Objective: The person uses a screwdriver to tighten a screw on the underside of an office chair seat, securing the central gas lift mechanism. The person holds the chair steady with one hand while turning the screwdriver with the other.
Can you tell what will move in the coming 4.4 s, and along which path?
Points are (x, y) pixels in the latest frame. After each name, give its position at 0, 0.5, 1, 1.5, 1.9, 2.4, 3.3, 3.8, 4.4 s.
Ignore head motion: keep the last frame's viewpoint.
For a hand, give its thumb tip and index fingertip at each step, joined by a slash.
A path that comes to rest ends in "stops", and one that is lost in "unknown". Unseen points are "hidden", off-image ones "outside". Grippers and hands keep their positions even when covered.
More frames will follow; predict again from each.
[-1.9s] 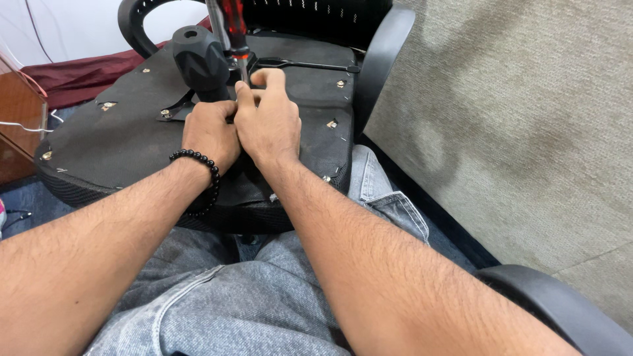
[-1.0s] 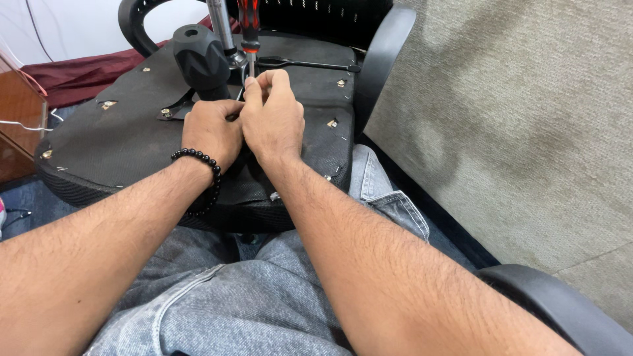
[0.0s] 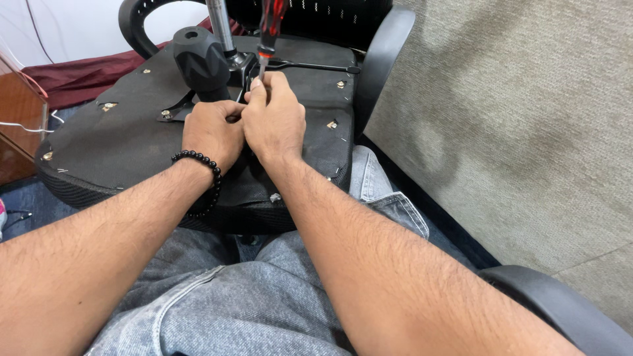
red and black screwdriver: (264, 56) (252, 56) (241, 54) (242, 54) (242, 54) (235, 55) (246, 52) (264, 57) (248, 55)
right hand: (256, 81)/(256, 82) (247, 84)/(256, 86) (237, 86)/(250, 84) (244, 82)/(247, 82) (247, 84)/(248, 82) (242, 87)/(244, 83) (244, 83)/(250, 80) (253, 85)/(255, 84) (246, 81)/(250, 87)

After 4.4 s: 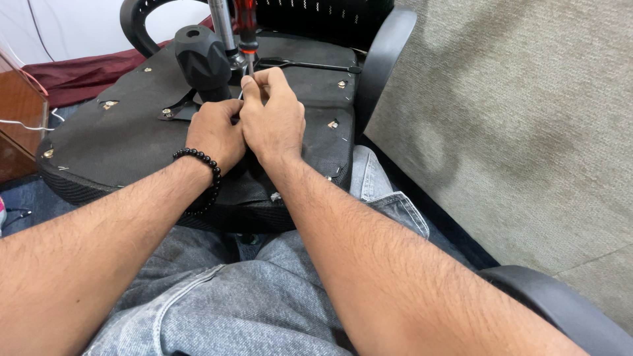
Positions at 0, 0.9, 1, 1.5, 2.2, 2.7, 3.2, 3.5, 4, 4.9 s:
red and black screwdriver: (249, 53) (237, 52) (235, 52) (233, 52) (235, 51) (231, 51) (237, 48) (241, 51) (250, 49) (254, 48)

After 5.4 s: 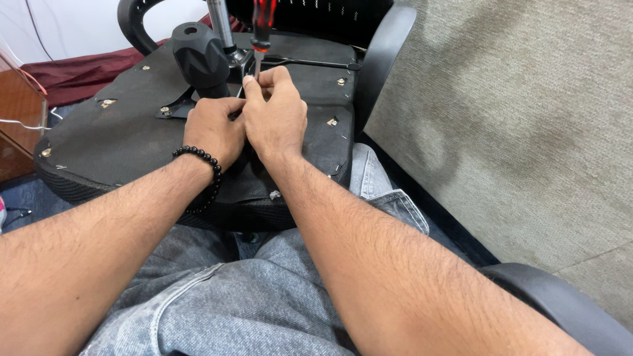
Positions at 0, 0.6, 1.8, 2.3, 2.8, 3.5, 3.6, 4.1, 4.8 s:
red and black screwdriver: (260, 51) (238, 48) (227, 49) (238, 53) (241, 61) (251, 79) (257, 75) (254, 82) hidden
left hand: (249, 114)/(252, 110) (245, 111)/(246, 113) (244, 111)/(243, 114) (252, 111)/(252, 111) (250, 115)/(250, 123) (257, 114)/(258, 119) (259, 115)/(258, 119) (255, 117)/(259, 116) (255, 114)/(253, 123)
right hand: (250, 77)/(257, 82) (243, 80)/(240, 77) (234, 78)/(237, 79) (244, 76)/(247, 72) (246, 87)/(247, 93) (240, 86)/(250, 81) (243, 71)/(250, 74) (248, 86)/(247, 85) (246, 91)/(240, 97)

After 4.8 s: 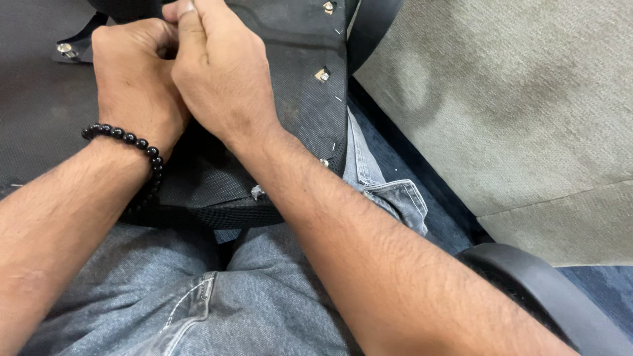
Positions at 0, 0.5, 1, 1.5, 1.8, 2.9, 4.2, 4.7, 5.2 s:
left hand: (198, 45)/(195, 61) (204, 50)/(206, 48) (209, 51)/(205, 62) (205, 55)/(206, 65) (207, 63)/(203, 66) (188, 48)/(190, 47) (167, 47)/(167, 44) (169, 54)/(171, 43) (175, 43)/(177, 28)
right hand: (179, 3)/(168, 12) (188, 2)/(205, 6) outside/(197, 14) outside/(187, 20) outside/(177, 6) outside/(179, 14) outside outside outside

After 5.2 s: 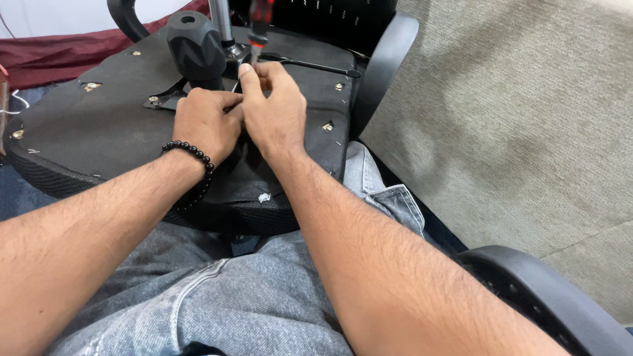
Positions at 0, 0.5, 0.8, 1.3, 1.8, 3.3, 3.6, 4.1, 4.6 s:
red and black screwdriver: (257, 44) (238, 45) (233, 44) (233, 48) (248, 46) (235, 46) (243, 47) (241, 54) (239, 54)
left hand: (246, 106)/(248, 99) (245, 104)/(243, 100) (242, 105)/(242, 109) (246, 103)/(242, 104) (244, 109)/(246, 110) (241, 106)/(241, 109) (241, 109)/(244, 108) (242, 110)/(242, 109) (242, 110)/(239, 109)
right hand: (245, 66)/(248, 71) (241, 73)/(246, 74) (239, 75)/(237, 67) (234, 79)/(245, 86) (242, 73)/(244, 75) (236, 76)/(243, 81) (241, 72)/(240, 69) (231, 76)/(240, 80) (231, 76)/(242, 88)

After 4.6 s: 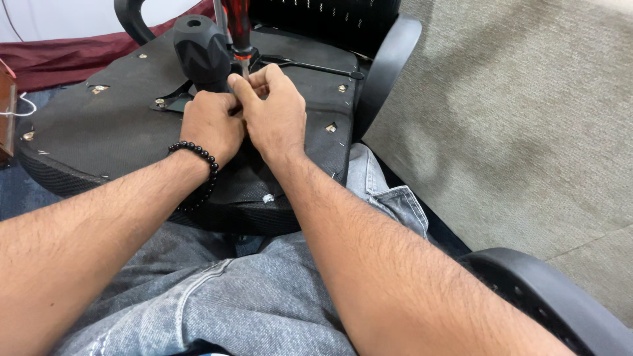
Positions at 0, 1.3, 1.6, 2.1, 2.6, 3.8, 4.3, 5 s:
right hand: (234, 79)/(246, 91) (239, 76)/(241, 73) (239, 78)/(248, 84) (241, 76)/(248, 83) (238, 79)/(248, 85) (239, 74)/(242, 75) (236, 76)/(235, 75) (242, 74)/(244, 74)

